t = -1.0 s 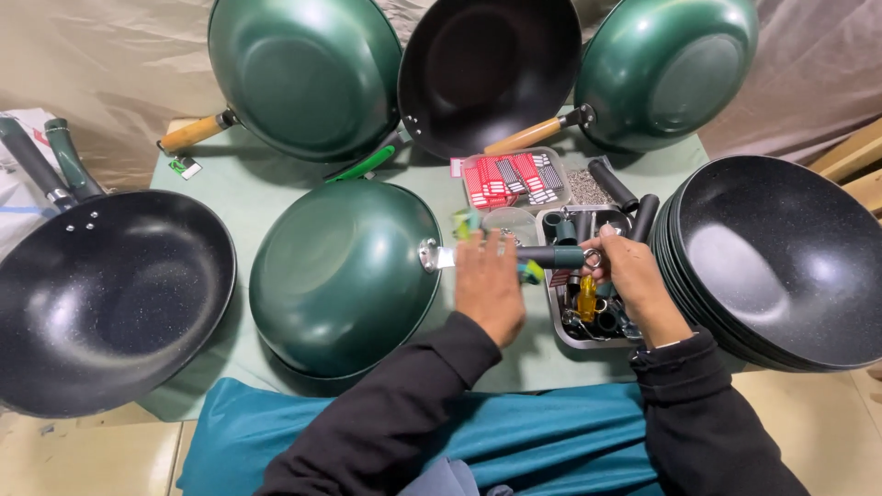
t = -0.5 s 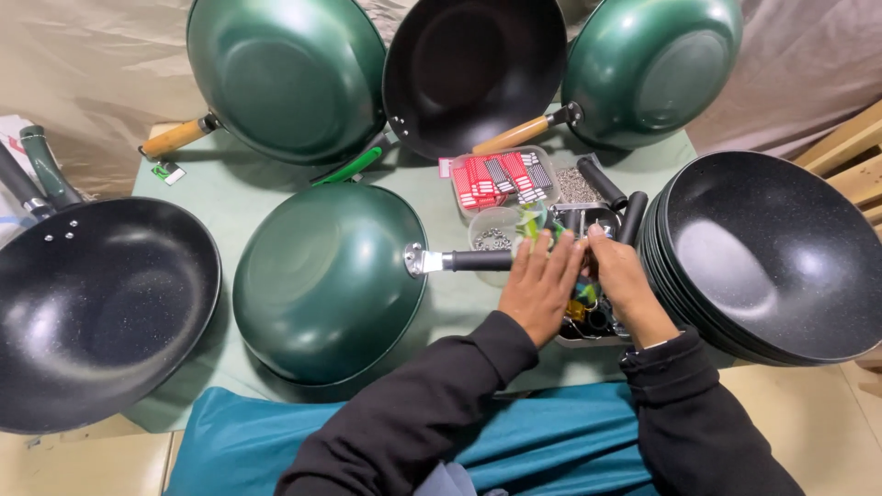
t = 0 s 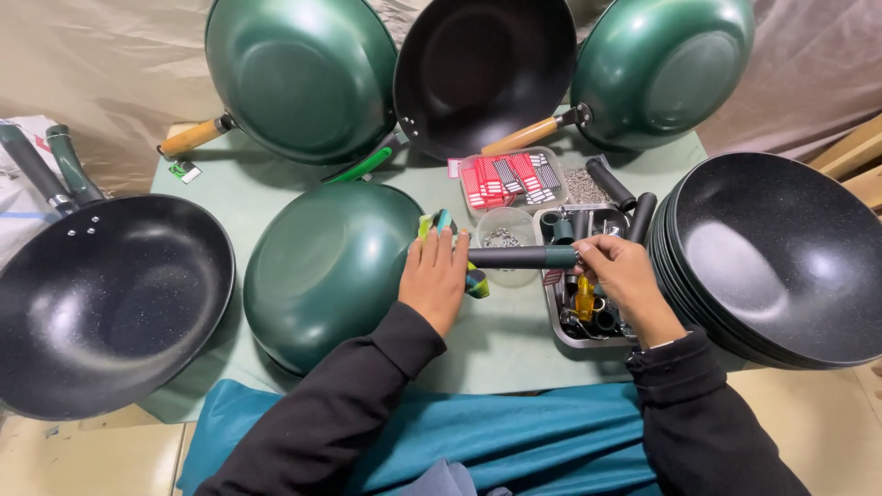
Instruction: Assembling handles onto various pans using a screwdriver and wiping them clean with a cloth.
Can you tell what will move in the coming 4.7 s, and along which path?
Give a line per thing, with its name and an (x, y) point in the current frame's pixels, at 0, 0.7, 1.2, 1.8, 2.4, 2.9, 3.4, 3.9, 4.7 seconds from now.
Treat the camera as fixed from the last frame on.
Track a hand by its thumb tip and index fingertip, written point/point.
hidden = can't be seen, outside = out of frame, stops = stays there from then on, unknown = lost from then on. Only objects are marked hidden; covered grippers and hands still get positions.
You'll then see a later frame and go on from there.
green and yellow patterned cloth: (452, 252) (445, 262) (449, 250) (529, 251) (497, 252) (500, 246) (564, 240) (482, 250) (539, 247)
left hand: (454, 255)/(464, 230) (450, 276)/(468, 248) (458, 257)/(477, 243) (535, 279)/(543, 227) (493, 269)/(513, 232) (507, 266)/(520, 230) (569, 269)/(590, 239) (481, 264)/(497, 229) (543, 261)/(564, 231)
right hand: (582, 246)/(573, 248) (579, 250)/(571, 248) (586, 244)/(578, 243) (590, 238)/(583, 240) (590, 239)/(580, 241) (593, 233)/(580, 239) (609, 227)/(595, 250) (609, 225)/(580, 239) (607, 227)/(581, 243)

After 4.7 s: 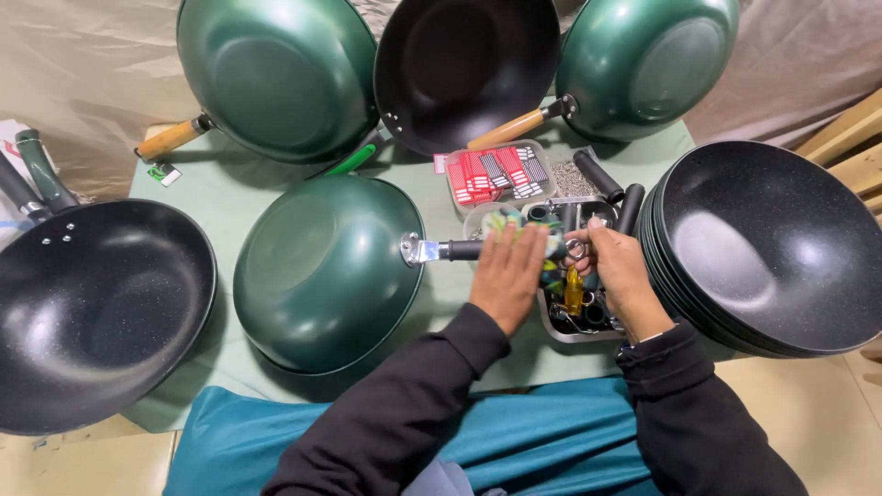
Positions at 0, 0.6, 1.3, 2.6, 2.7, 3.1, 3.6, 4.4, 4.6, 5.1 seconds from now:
green wok with black and green handle: (331, 271) (330, 273) (328, 271) (325, 272) (325, 272) (324, 276) (324, 272) (322, 274) (315, 270) (289, 261)
green and yellow patterned cloth: (524, 242) (481, 254) (550, 256) (523, 245) (497, 246) (470, 249) (455, 286) (414, 305) stops
left hand: (529, 257)/(548, 226) (481, 272)/(481, 226) (539, 270)/(543, 221) (524, 268)/(546, 234) (501, 263)/(523, 229) (467, 287)/(491, 270) (456, 310)/(465, 283) (391, 338)/(393, 305) (328, 335)/(355, 293) (313, 306)/(337, 276)
right hand: (592, 219)/(568, 236) (587, 219)/(562, 233) (587, 222)/(566, 236) (584, 221)/(565, 240) (582, 222)/(562, 239) (579, 225)/(560, 238) (566, 236)/(559, 240) (595, 212)/(585, 215) (593, 203)/(582, 207) (632, 176)/(605, 170)

